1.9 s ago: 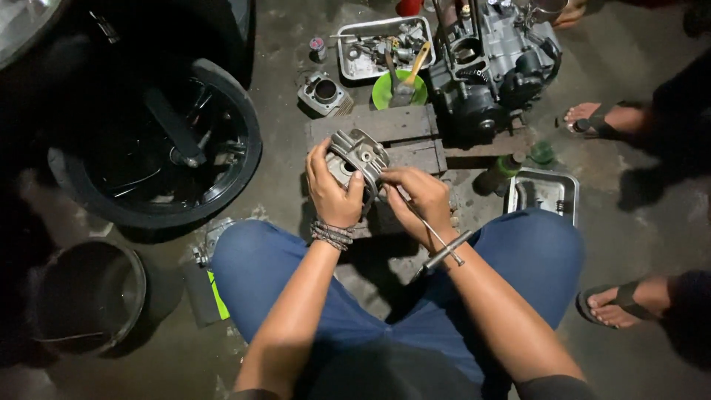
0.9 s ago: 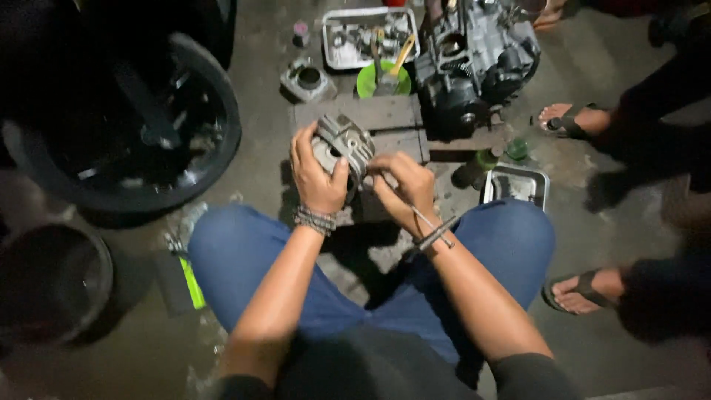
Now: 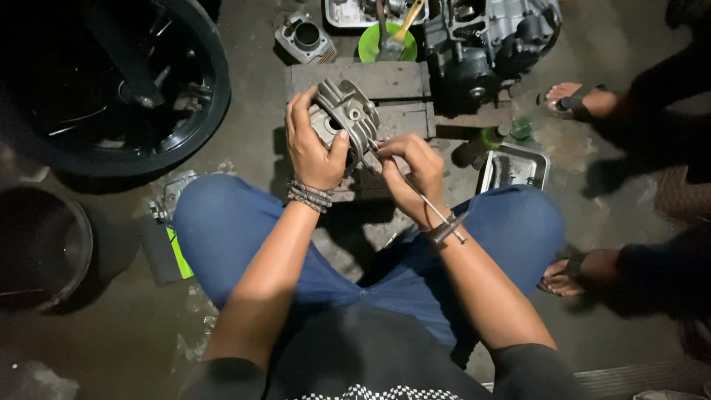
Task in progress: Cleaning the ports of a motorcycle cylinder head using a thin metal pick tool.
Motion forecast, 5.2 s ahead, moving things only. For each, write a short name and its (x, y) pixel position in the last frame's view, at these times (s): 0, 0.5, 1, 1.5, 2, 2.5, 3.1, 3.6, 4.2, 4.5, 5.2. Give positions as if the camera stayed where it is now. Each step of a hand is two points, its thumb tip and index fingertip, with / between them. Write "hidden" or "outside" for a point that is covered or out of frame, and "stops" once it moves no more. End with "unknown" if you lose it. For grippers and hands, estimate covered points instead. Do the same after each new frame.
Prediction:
thin metal T-handle pick tool: (424, 198) (417, 199) (421, 199) (425, 207) (420, 208) (415, 198) (417, 178) (408, 197) stops
right hand: (388, 154)/(380, 155) (384, 153)/(377, 154) (388, 153)/(381, 153) (391, 161)/(385, 158) (385, 163)/(382, 163) (379, 153)/(374, 150) (378, 146)/(373, 142) (374, 152)/(365, 149) (371, 147)/(364, 147) stops

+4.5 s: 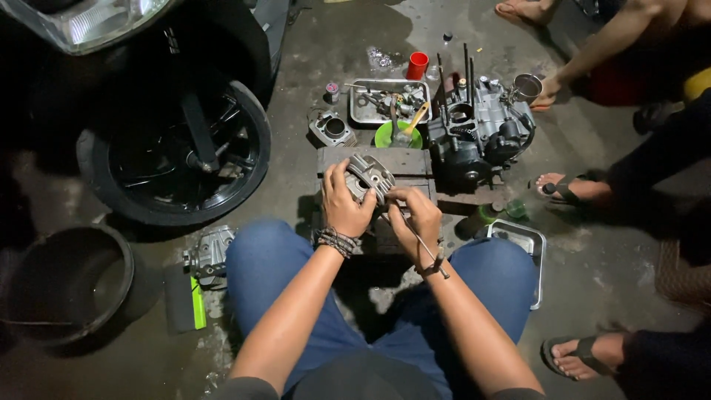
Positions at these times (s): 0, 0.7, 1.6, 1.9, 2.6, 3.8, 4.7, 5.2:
finned aluminium cylinder head: (368, 182) (367, 184) (373, 184) (377, 181) (374, 178) (379, 178) (363, 191) (360, 200)
thin metal T-handle pick tool: (419, 239) (418, 241) (426, 245) (428, 241) (436, 231) (440, 237) (448, 232) (447, 237)
left hand: (375, 192)/(349, 159) (374, 193)/(348, 162) (387, 201)/(357, 161) (388, 201)/(360, 159) (387, 195)/(358, 159) (389, 192)/(360, 158) (370, 187)/(350, 161) (348, 177)/(336, 168)
right hand: (391, 200)/(386, 199) (390, 203)/(385, 201) (398, 205)/(390, 202) (400, 199)/(392, 196) (404, 201)/(403, 206) (412, 201)/(412, 211) (418, 202)/(410, 211) (412, 207)/(413, 217)

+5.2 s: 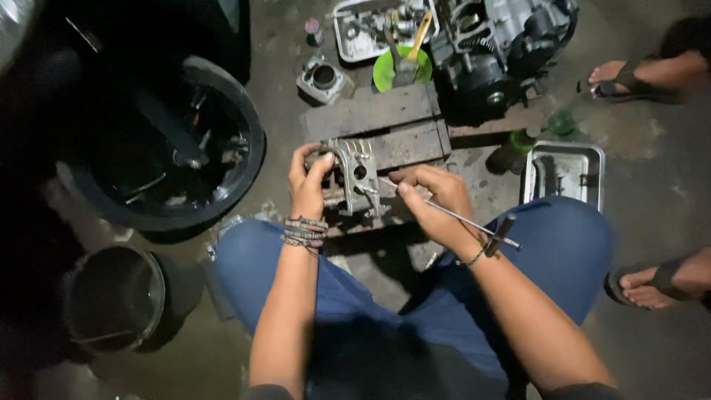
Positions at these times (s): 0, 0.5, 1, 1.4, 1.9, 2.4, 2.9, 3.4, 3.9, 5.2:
finned aluminium cylinder head: (351, 176) (348, 167) (358, 164) (360, 160) (366, 174) (372, 182) (371, 180) (371, 181) (371, 178) (365, 166)
thin metal T-handle pick tool: (453, 214) (424, 231) (434, 228) (439, 225) (448, 201) (452, 190) (447, 198) (459, 184) (448, 194) (453, 192)
left hand: (328, 155)/(316, 144) (310, 150)/(314, 147) (325, 148)/(332, 141) (325, 142)/(328, 136) (335, 159)/(342, 135) (343, 167)/(351, 139) (343, 166)/(349, 135) (343, 167)/(352, 136) (340, 164)/(351, 137) (350, 172)/(334, 138)
right hand: (401, 185)/(407, 196) (383, 202)/(386, 200) (385, 204)/(389, 206) (386, 205)/(388, 209) (405, 189)/(413, 205) (395, 192)/(405, 203) (395, 198)/(402, 210) (405, 195)/(406, 206) (392, 204)/(392, 213) (404, 182)/(403, 190)

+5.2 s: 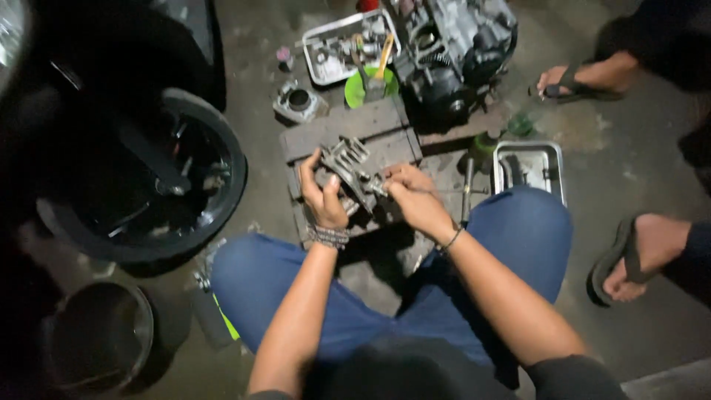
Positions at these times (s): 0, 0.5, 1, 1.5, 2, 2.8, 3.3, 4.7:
thin metal T-handle pick tool: (431, 190) (432, 180) (437, 173) (428, 191) (422, 189) (424, 210) (397, 215) (409, 214)
left hand: (337, 178)/(321, 150) (333, 178)/(318, 155) (337, 178)/(321, 152) (327, 176)/(317, 154) (337, 173)/(325, 152) (325, 169)/(320, 150) (305, 160)/(309, 151) (323, 155)/(327, 152)
right hand: (387, 184)/(386, 193) (384, 175)/(384, 187) (395, 174)/(397, 187) (388, 171)/(399, 186) (393, 173)/(399, 183) (385, 184)/(394, 192) (365, 184)/(381, 189) (376, 182)/(387, 191)

